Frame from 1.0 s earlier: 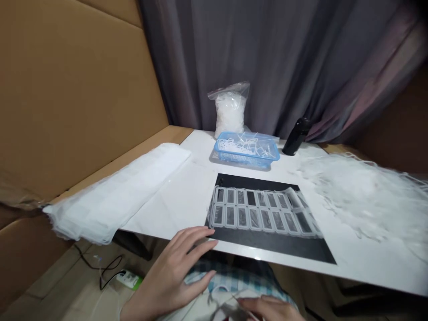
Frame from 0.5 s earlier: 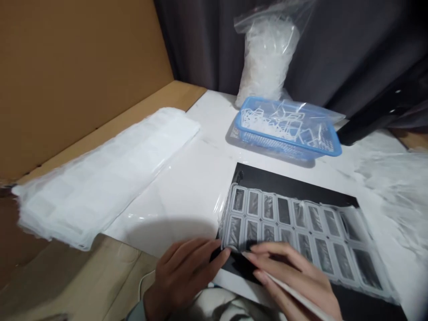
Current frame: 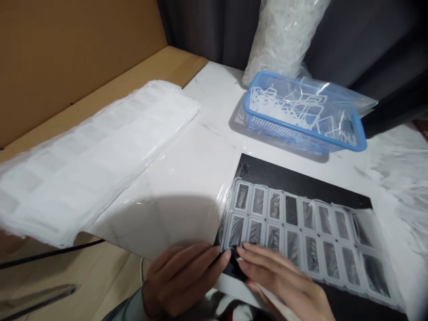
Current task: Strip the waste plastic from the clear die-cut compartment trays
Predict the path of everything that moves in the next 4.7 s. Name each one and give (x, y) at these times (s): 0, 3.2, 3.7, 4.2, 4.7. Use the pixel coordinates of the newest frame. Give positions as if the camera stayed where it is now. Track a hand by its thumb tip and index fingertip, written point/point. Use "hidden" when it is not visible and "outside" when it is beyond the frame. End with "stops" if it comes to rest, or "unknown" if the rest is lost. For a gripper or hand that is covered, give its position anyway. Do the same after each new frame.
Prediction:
long white pen-like picking tool: (274, 300) (299, 216) (301, 235) (284, 255) (290, 259)
right hand: (250, 290)/(235, 265) (263, 214)/(246, 209) (257, 225)/(242, 214) (253, 234)/(238, 218) (266, 229)/(248, 209)

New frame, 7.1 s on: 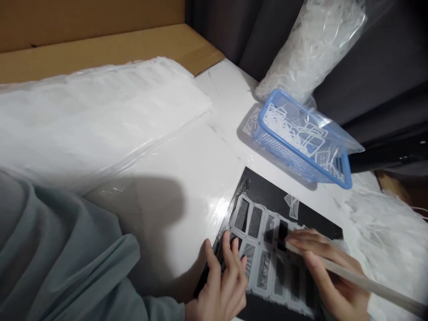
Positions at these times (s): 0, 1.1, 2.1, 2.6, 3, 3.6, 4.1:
long white pen-like picking tool: (358, 279) (334, 293) outside outside outside hidden hidden
left hand: (221, 276)/(246, 254) (217, 281)/(244, 255) (238, 293)/(243, 257) (228, 295)/(239, 271) (233, 285)/(237, 253) (235, 298)/(237, 273) (230, 294)/(233, 273)
right hand: (304, 252)/(293, 245) (289, 264)/(274, 254) unknown

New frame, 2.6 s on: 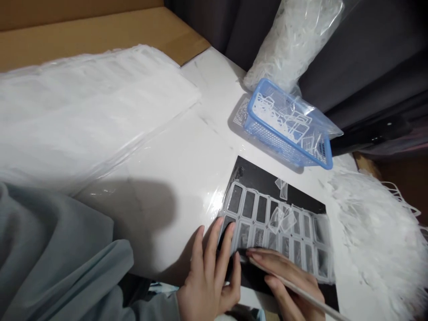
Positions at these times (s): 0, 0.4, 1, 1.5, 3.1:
long white pen-like picking tool: (301, 292) (296, 291) hidden hidden (367, 289)
left hand: (229, 271)/(237, 249) (232, 262)/(235, 234) (235, 273)/(236, 251) (231, 270)/(232, 252) (239, 287)/(257, 252)
right hand: (268, 273)/(253, 259) (263, 279)/(249, 263) (247, 282)/(239, 261) unknown

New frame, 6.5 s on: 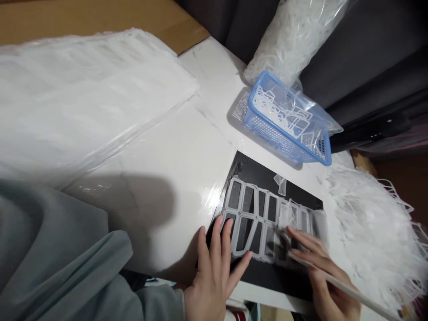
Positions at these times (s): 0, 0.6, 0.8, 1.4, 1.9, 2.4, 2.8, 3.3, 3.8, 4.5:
long white pen-like picking tool: (341, 285) (385, 270) (366, 273) (351, 272) (352, 273) (340, 283) (369, 285) (352, 277) (335, 287) (379, 290)
right hand: (305, 265)/(287, 254) (367, 250)/(356, 234) (331, 244)/(314, 234) (305, 244)/(291, 231) (306, 244)/(291, 230) (298, 244)/(286, 227) (328, 242)/(322, 226) (303, 244)/(292, 230) (296, 243)/(287, 225) (348, 262)/(329, 245)

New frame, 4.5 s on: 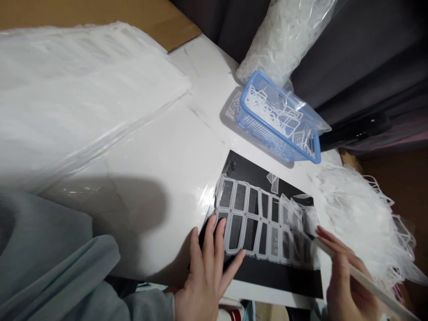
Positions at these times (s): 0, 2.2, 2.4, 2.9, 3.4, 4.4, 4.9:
long white pen-like picking tool: (364, 281) (338, 292) (324, 290) (359, 288) (394, 291) (353, 301) (328, 305)
left hand: (230, 281)/(253, 251) (235, 280)/(252, 246) (231, 287)/(250, 250) (224, 288)/(246, 251) (225, 285)/(246, 250) (232, 289)/(253, 263) (237, 308)/(256, 283)
right hand: (337, 256)/(319, 240) (296, 248)/(287, 234) (293, 246)/(283, 231) (330, 241)/(328, 223) (370, 263)/(363, 243) (303, 267)/(289, 260) (282, 268)/(268, 255)

